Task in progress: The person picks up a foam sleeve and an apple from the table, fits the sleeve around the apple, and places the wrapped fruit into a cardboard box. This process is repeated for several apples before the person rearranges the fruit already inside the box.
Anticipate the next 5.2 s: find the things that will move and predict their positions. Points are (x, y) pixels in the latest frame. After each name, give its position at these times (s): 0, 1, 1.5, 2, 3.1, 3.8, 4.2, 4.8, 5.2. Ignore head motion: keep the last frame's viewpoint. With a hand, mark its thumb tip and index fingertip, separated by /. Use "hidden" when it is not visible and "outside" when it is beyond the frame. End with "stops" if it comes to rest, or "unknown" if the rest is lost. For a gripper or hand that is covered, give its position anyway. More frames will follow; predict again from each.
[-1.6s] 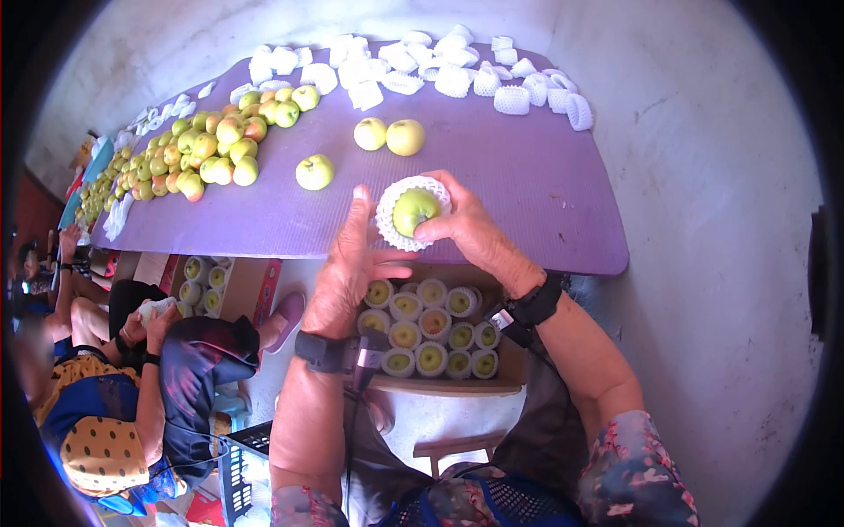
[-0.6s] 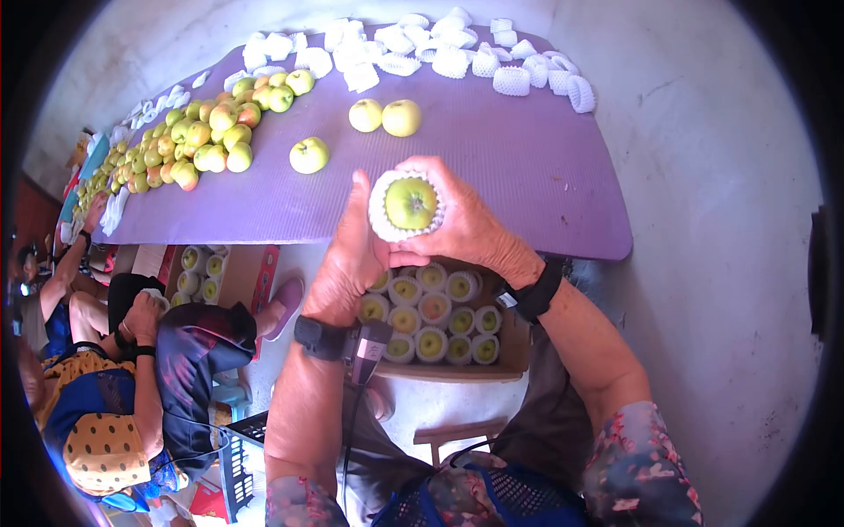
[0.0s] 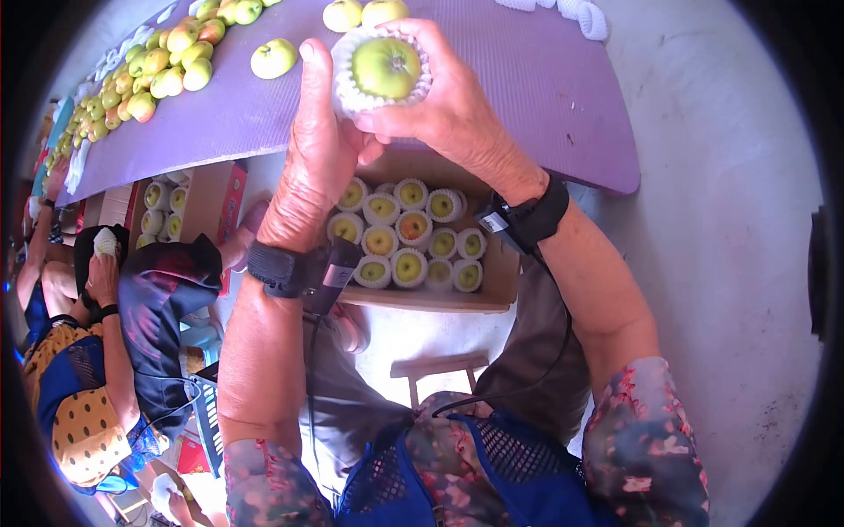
green apple in white foam sleeve: (382, 69) (383, 80) (380, 81) (390, 107) (441, 215) (477, 217) (477, 216) (483, 218) (475, 235)
left hand: (292, 40)/(381, 60) (324, 52)/(389, 58) (323, 48)/(390, 71) (334, 60)/(405, 81) (308, 73)/(337, 101) (357, 118)/(360, 141) (383, 168)/(363, 160) (378, 159)/(363, 145) (328, 144)/(309, 143)
right hand: (363, 118)/(379, 38) (353, 116)/(372, 40) (353, 115)/(373, 41) (394, 101)/(374, 66) (445, 216)/(432, 190) (468, 222)/(482, 205) (476, 224)/(477, 204) (482, 227)/(475, 207) (475, 243)/(467, 216)

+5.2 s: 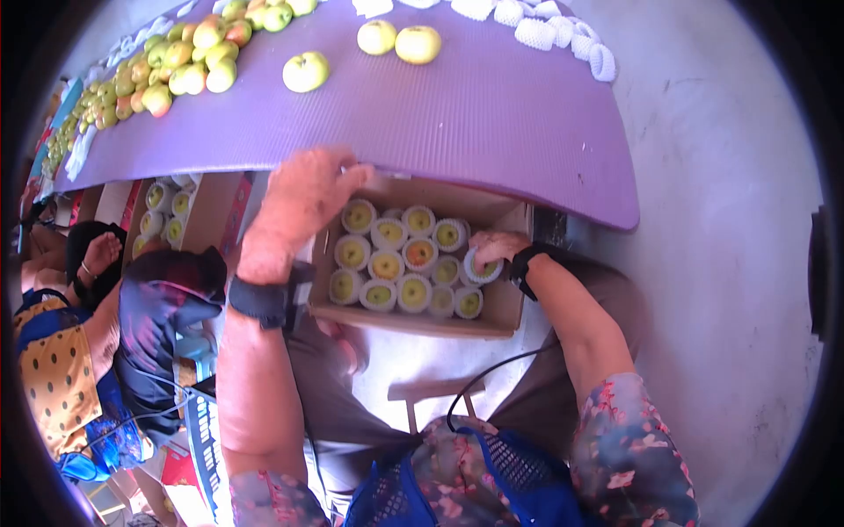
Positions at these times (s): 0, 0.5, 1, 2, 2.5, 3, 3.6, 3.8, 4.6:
green apple in white foam sleeve: (481, 265) (473, 286) (465, 272) (450, 267) (449, 267) (450, 265) (449, 266) (450, 266) hidden
left hand: (367, 170)/(344, 167) (370, 176)/(347, 176) (384, 180)/(373, 173) (381, 156)/(369, 151) (385, 162)/(375, 154) (382, 164)/(373, 158) (386, 171)/(377, 158) (381, 161)/(373, 149) (395, 169)/(383, 161)
right hand: (482, 273)/(473, 246) (472, 294)/(469, 267) (460, 272)/(459, 266) (446, 265)/(445, 256) (445, 265)/(453, 252) (452, 261)/(469, 254) (448, 265)/(457, 264) (452, 264)/(460, 262) (432, 290)/(434, 278)

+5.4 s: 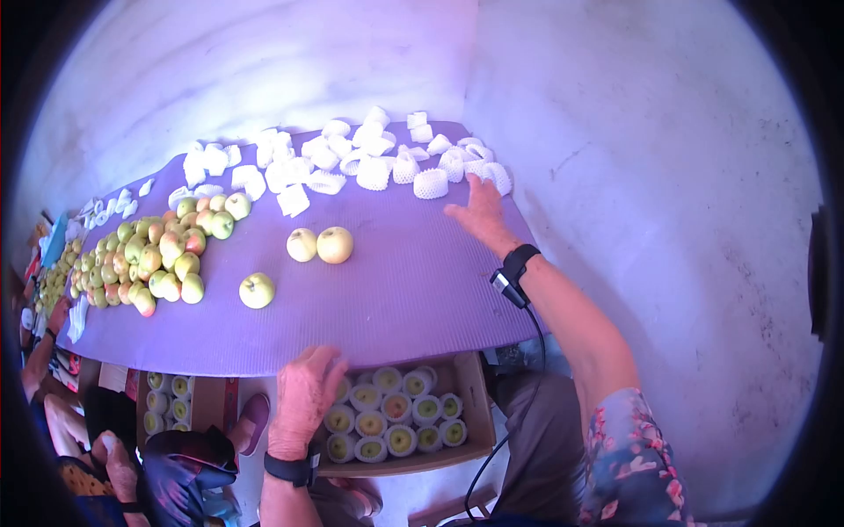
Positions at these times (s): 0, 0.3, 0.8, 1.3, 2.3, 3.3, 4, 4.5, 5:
white foam net sleeve: hidden hidden hidden hidden (376, 178) (353, 191) (332, 192) (303, 307) (304, 340)
white foam net sleeve: (497, 178) (495, 176) (478, 169) (458, 162) (412, 288) stops
white foam net sleeve: hidden hidden hidden hidden (406, 219) (385, 217) stops
left hand: (340, 367)/(334, 358) (352, 365)/(346, 357) (317, 339)/(316, 336) (314, 326)/(314, 324) (315, 322)/(315, 322) (317, 321)/(316, 322) (312, 319)/(303, 303) (299, 332)/(285, 304) (286, 335)/(282, 323)
right hand: (448, 211)/(470, 177) (467, 192)/(499, 165) (463, 184)/(493, 156) (447, 176)/(474, 160) (419, 235)/(406, 216) (365, 199)/(364, 197) (354, 199)/(355, 195) (319, 308)/(323, 318) (330, 240)/(329, 212)

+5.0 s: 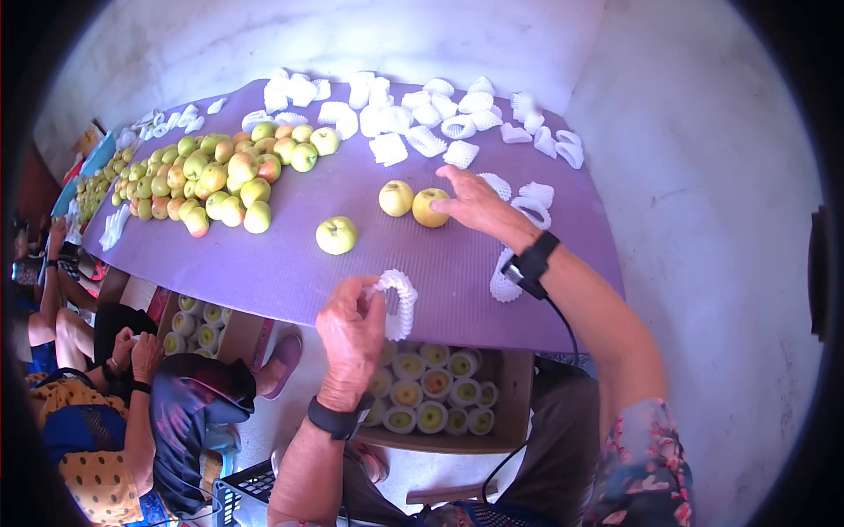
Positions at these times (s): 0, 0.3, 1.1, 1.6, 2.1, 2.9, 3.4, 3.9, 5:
large yellow apple: (431, 207) (430, 208) (463, 283) (451, 327) (451, 330) (421, 309) (432, 307) (438, 302) (454, 307)
white foam net sleeve: (394, 304) (396, 320) (408, 324) (438, 352) (427, 348) (440, 298) (453, 301) (452, 297) (457, 302)
left hand: (373, 295)/(372, 281) (379, 308)/(374, 297) (395, 308)/(387, 291) (426, 314)/(416, 313) (414, 304)/(416, 315) (412, 311)/(406, 283) (427, 312)/(416, 286) (438, 305)/(417, 292) (435, 309)/(416, 298)
right hand: (436, 202)/(439, 173) (424, 224)/(435, 194) (467, 301)/(458, 260) (456, 356)/(443, 301) (451, 364)/(450, 304) (458, 315)/(461, 292) (477, 305)/(466, 290) (454, 330)/(467, 290) (465, 320)/(462, 275)

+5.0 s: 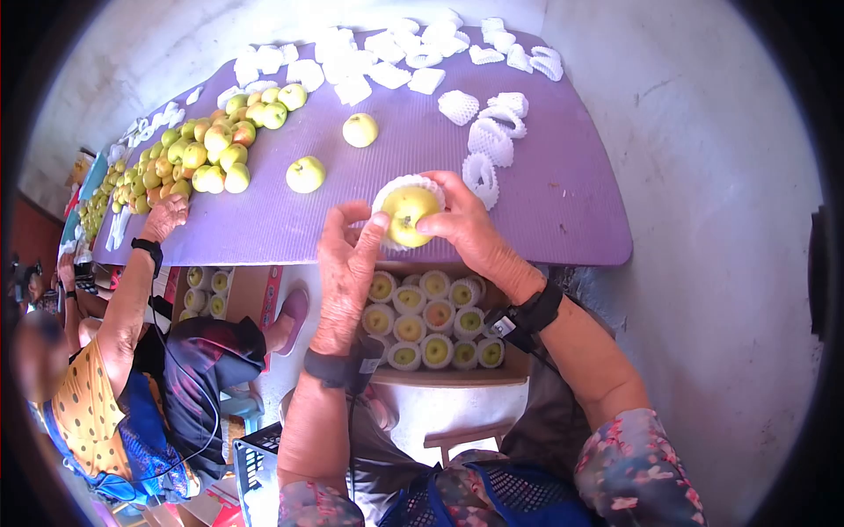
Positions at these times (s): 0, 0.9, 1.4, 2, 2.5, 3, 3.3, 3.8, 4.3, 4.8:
large yellow apple: (409, 215) (385, 229) (389, 225) (392, 222) (408, 212) (409, 220) (399, 235) (378, 212) (384, 218) (385, 225)
white foam net sleeve: (409, 208) (394, 224) (392, 224) (392, 222) (408, 212) (409, 218) (399, 235) (378, 212) (384, 218) (385, 226)
left hand: (383, 217)/(371, 212) (353, 223)/(377, 213) (387, 224)/(381, 205) (397, 217)/(386, 207) (371, 209)/(373, 206) (374, 217)/(369, 213) (403, 231)/(388, 220) (376, 214)/(366, 200) (388, 215)/(369, 211) (381, 218)/(386, 214)
right hand: (418, 225)/(416, 183) (429, 202)/(408, 195) (420, 204)/(409, 194) (418, 218)/(419, 196) (414, 225)/(422, 183) (417, 226)/(421, 183) (405, 237)/(404, 189) (405, 220)/(406, 194) (419, 212)/(412, 200) (424, 241)/(417, 171)

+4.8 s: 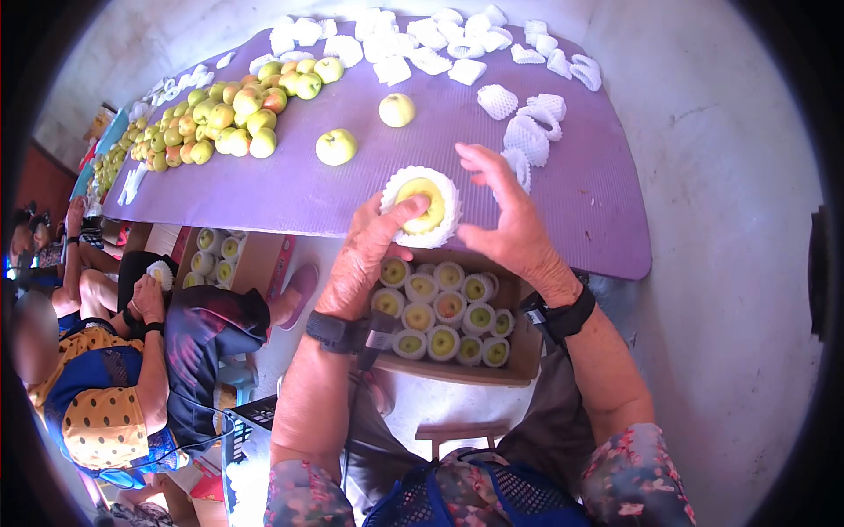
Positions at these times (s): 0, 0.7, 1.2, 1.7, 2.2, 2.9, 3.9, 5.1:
large yellow apple: (419, 206) (440, 183) (408, 205) (428, 236) (418, 310) (434, 281) (424, 269) (428, 268)
white foam net sleeve: (419, 207) (440, 186) (406, 211) (428, 239) (417, 311) (434, 282) (424, 270) (428, 269)
left hand: (419, 197)/(420, 196) (397, 184)/(408, 169) (402, 202)/(397, 180) (436, 254)/(425, 211) (326, 198)/(332, 186) (350, 200)/(351, 198) (365, 222)/(359, 213) (391, 244)/(385, 233)
right hand: (457, 227)/(461, 154) (421, 226)/(458, 129) (422, 230)/(432, 160) (438, 240)/(427, 217) (423, 313)/(417, 295) (435, 283)/(437, 274) (425, 272)/(427, 268) (426, 287)/(435, 259)

